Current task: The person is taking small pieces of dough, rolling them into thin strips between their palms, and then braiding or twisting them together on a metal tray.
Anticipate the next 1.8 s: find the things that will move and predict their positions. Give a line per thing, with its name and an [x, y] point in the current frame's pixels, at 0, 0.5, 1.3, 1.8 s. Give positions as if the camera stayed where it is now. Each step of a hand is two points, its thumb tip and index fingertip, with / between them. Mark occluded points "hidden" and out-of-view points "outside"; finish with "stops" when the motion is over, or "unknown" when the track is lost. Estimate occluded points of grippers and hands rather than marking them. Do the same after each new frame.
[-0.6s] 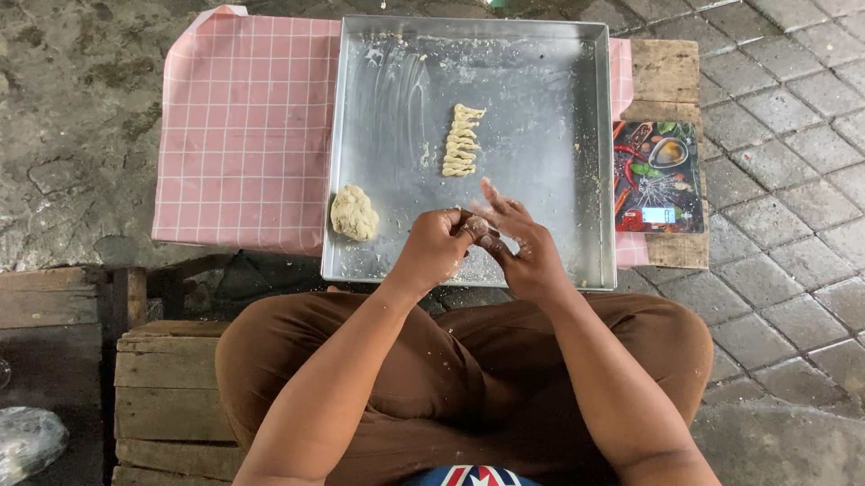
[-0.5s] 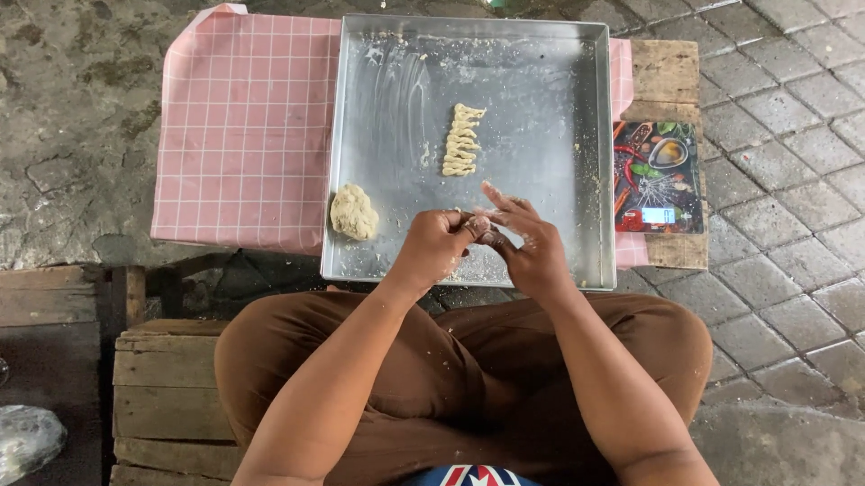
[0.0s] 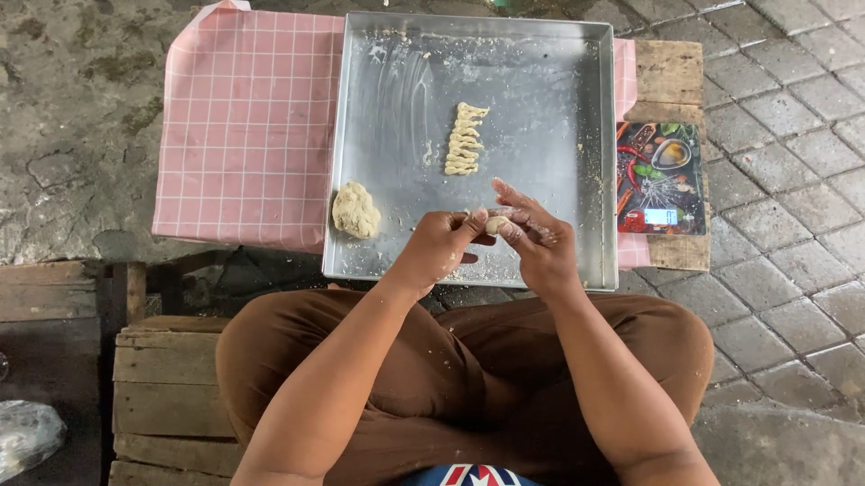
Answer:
left hand: [487, 206]/[498, 228] [493, 215]/[498, 232] [496, 214]/[500, 231] [502, 221]/[510, 245]
right hand: [494, 223]/[490, 214] [481, 243]/[486, 191] [476, 241]/[487, 197] [487, 238]/[501, 199]

